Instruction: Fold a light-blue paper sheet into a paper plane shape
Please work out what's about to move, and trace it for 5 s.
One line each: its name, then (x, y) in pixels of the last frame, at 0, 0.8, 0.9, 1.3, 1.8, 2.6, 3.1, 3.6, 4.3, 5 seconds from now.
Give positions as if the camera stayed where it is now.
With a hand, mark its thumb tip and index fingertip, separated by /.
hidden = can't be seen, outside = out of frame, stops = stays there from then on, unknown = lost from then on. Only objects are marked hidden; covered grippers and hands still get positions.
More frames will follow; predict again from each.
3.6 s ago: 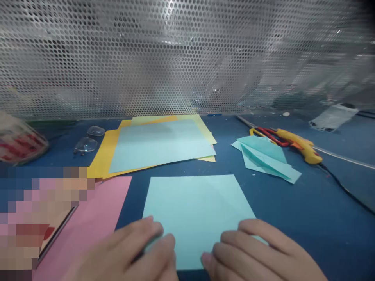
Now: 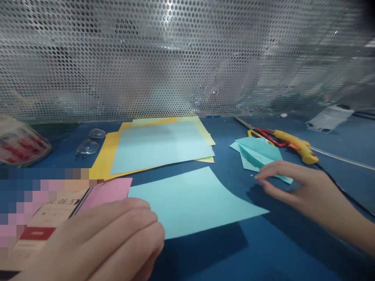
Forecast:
light-blue paper sheet: hidden (190, 253) (190, 253) (207, 208) (202, 227) (180, 245) (187, 233) (185, 231) stops
right hand: (260, 180)/(259, 186) (232, 229)/(219, 212) (231, 227)/(222, 214) (245, 186)/(249, 197) (279, 184)/(238, 189) (246, 264)/(230, 248) (231, 193)/(225, 193) (230, 197)/(221, 199) (230, 206)/(220, 207) (231, 204)/(223, 207)

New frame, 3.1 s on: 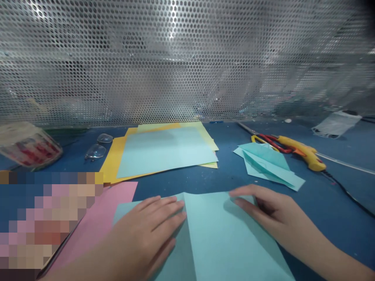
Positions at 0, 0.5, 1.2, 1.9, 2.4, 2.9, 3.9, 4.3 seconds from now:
light-blue paper sheet: (192, 238) (189, 236) (187, 233) (187, 234) (188, 235) (188, 232) (191, 232) (188, 228)
left hand: (174, 235)/(189, 219) (183, 246)/(189, 201) (174, 232)/(184, 198) (173, 240)/(186, 206) outside/(186, 208) outside/(184, 206) outside/(187, 217) outside/(182, 201)
right hand: (236, 199)/(229, 199) (234, 203)/(226, 205) (235, 212)/(225, 213) (236, 210)/(228, 213) (237, 207)/(232, 211) (238, 205)/(237, 206) (242, 201)/(235, 197) (238, 209)/(230, 204)

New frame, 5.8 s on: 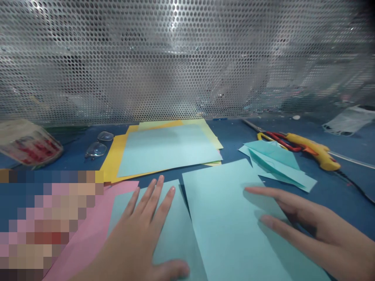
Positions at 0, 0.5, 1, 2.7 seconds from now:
light-blue paper sheet: (196, 230) (200, 228) (201, 230) (156, 227)
left hand: (187, 269)/(179, 193) outside/(196, 226) outside/(200, 222) outside/(213, 257)
right hand: (259, 218)/(247, 193) (254, 202)/(244, 193) (255, 202)/(245, 197) (261, 220)/(252, 200)

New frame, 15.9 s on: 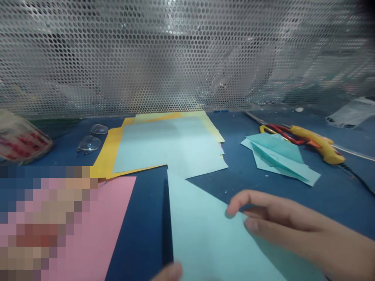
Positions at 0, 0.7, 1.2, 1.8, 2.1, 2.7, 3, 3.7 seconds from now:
light-blue paper sheet: hidden (198, 233) (208, 241) (198, 230) (199, 230) (195, 217) stops

